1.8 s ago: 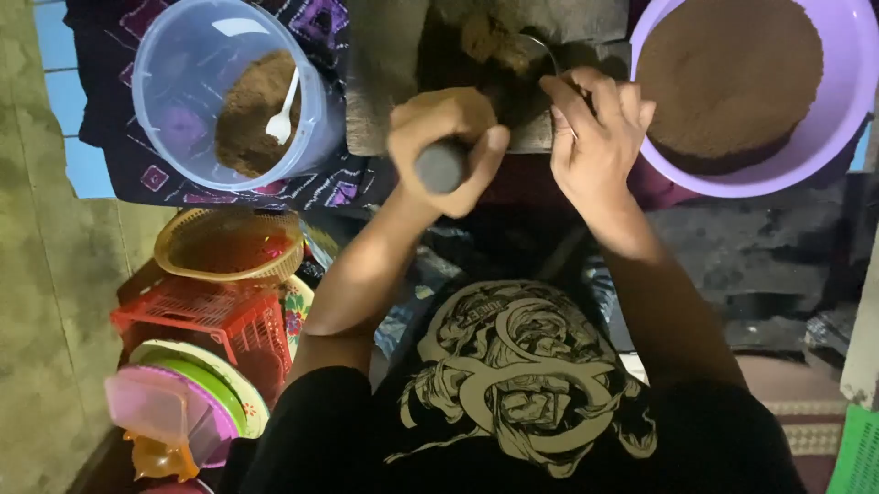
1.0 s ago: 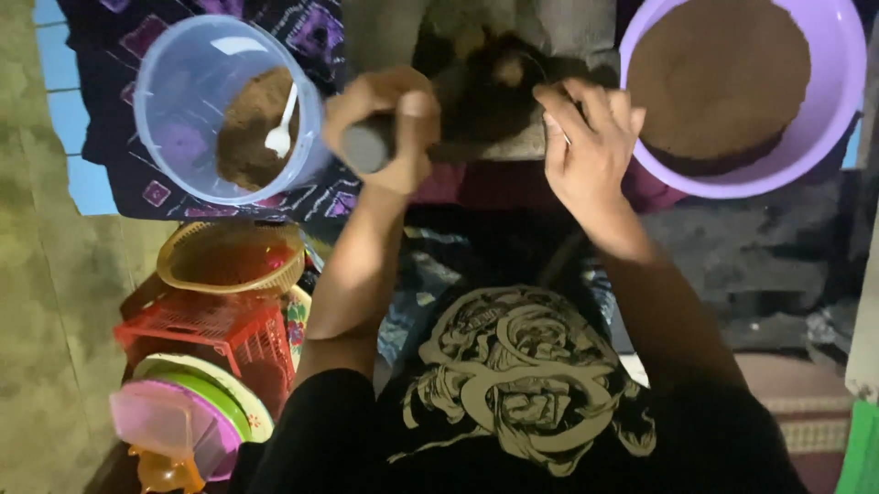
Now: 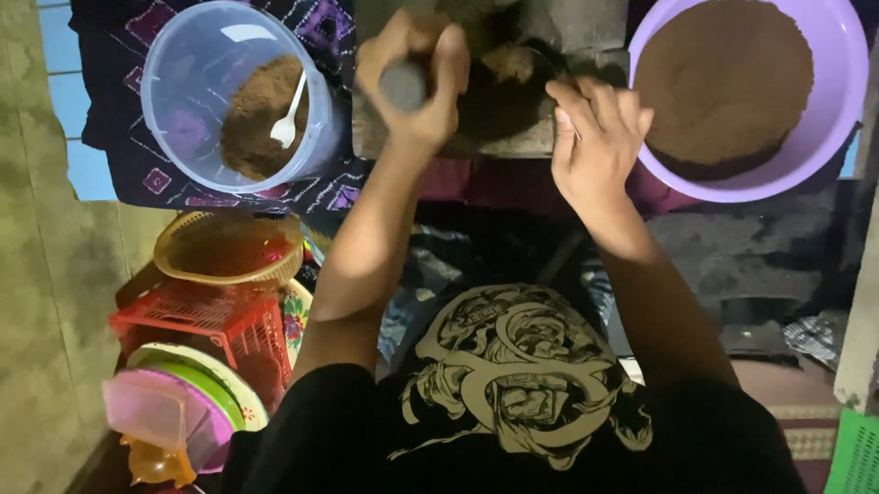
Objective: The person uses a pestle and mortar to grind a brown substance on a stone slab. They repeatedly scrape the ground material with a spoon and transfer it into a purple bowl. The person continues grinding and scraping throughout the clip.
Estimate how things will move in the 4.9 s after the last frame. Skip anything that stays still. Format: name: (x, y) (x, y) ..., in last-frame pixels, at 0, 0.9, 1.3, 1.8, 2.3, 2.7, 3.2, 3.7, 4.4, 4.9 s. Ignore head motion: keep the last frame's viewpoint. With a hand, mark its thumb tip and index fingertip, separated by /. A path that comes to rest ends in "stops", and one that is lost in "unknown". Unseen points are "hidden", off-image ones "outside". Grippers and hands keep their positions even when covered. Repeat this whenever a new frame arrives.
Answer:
dark pestle: (418, 80) (420, 110) (424, 109) (421, 111) (441, 116) (417, 122) (446, 130) (463, 139) (449, 128) (429, 111)
left hand: (450, 30)/(435, 75) (465, 86)/(445, 113) (474, 82)/(453, 114) (450, 82)/(429, 119) (487, 88)/(464, 121) (449, 94)/(438, 128) (479, 111)/(463, 149) (490, 148)/(467, 181) (471, 125)/(448, 151) (468, 89)/(455, 117)

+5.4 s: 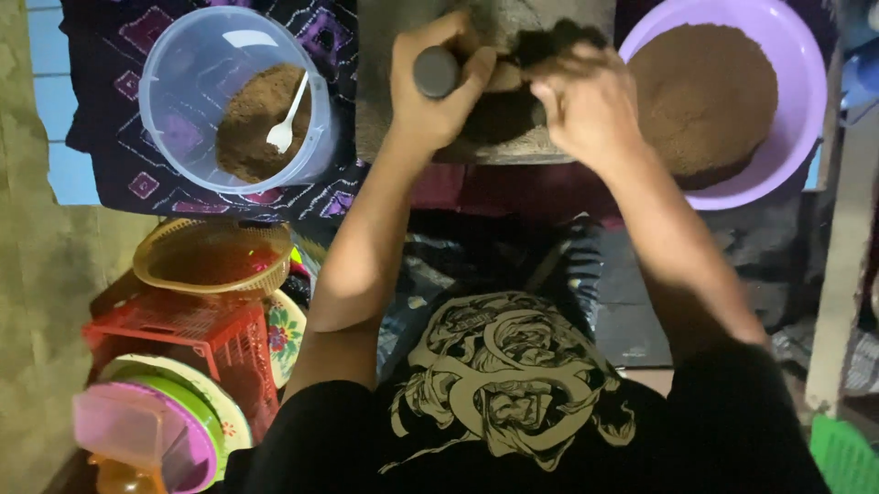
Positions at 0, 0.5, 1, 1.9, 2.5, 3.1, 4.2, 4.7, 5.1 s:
dark pestle: (444, 74) (406, 82) (384, 82) (402, 103) (440, 101) (454, 83) (415, 98) (416, 133) (440, 153)
left hand: (490, 52)/(460, 74) (447, 49)/(428, 83) (418, 44)/(402, 80) (433, 68)/(411, 102) (481, 74)/(460, 114) (498, 49)/(473, 94) (449, 66)/(444, 102) (449, 104)/(424, 143) (465, 142)/(442, 173)
right hand: (542, 79)/(526, 85) (550, 77)/(547, 90) (532, 87)/(530, 93) (553, 93)/(541, 90) (552, 93)/(538, 79) (552, 102)/(550, 103) (552, 92)/(540, 76) stops

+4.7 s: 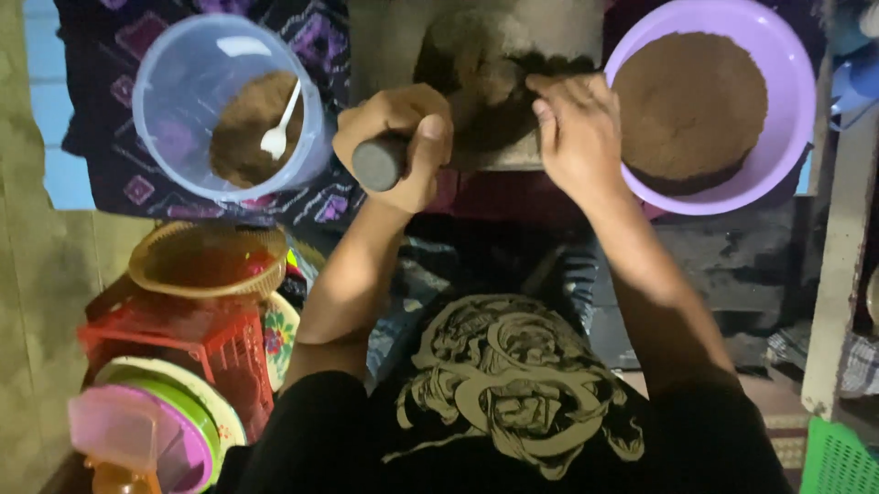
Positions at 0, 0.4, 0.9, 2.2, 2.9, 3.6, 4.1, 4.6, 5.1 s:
dark pestle: (405, 143) (429, 162) (415, 141) (393, 129) (401, 115) (419, 37) (444, 2) (435, 4) outside
metal spoon: (522, 84) (524, 75) (524, 79) (527, 83) (527, 79) (532, 80) (523, 47) (496, 40) (496, 40)
left hand: (437, 114)/(414, 152) (454, 152)/(432, 181) (452, 119)/(422, 143) (409, 101)/(395, 145) (433, 76)/(416, 123) outside/(428, 30) outside outside outside
right hand: (540, 101)/(529, 84) (539, 100)/(531, 83) (539, 103)/(531, 86) (540, 103)/(529, 85) (542, 102)/(530, 85) (546, 103)/(542, 86) (536, 15)/(534, 21) (561, 4)/outside outside

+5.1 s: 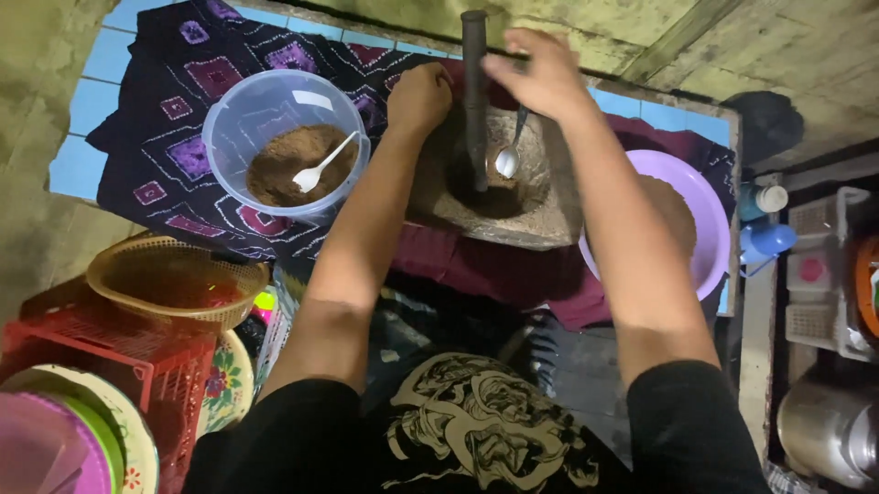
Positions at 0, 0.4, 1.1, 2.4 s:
dark pestle: (475, 102) (498, 116) (556, 176) (570, 180)
metal spoon: (515, 140) (515, 140) (515, 140) (476, 103)
left hand: (436, 85)/(452, 94) (439, 79)/(440, 86) (441, 79)/(451, 82) (475, 107)/(487, 96)
right hand: (485, 60)/(503, 32) (489, 75)/(503, 83) (553, 160)/(558, 171) (575, 147)/(591, 154)

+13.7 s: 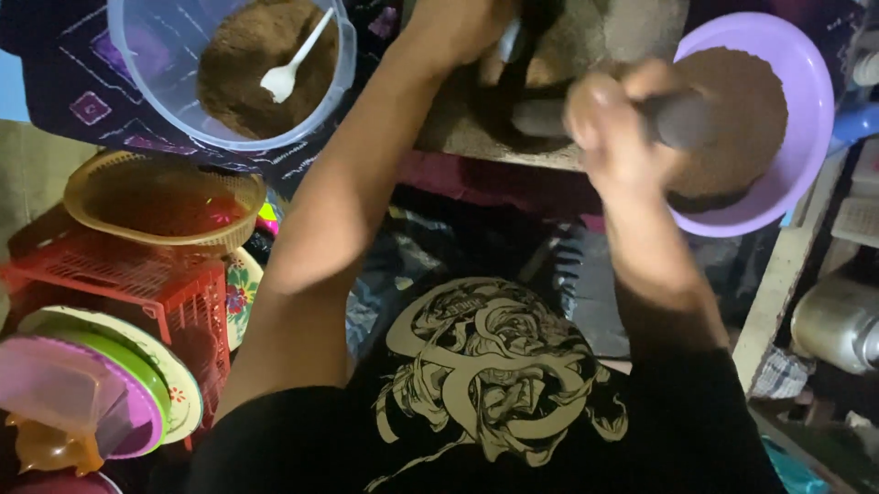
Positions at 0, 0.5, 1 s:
dark pestle: (611, 119) (629, 120) (617, 95)
right hand: (598, 88)/(617, 90) (629, 89)/(651, 104) (633, 66)/(650, 95)

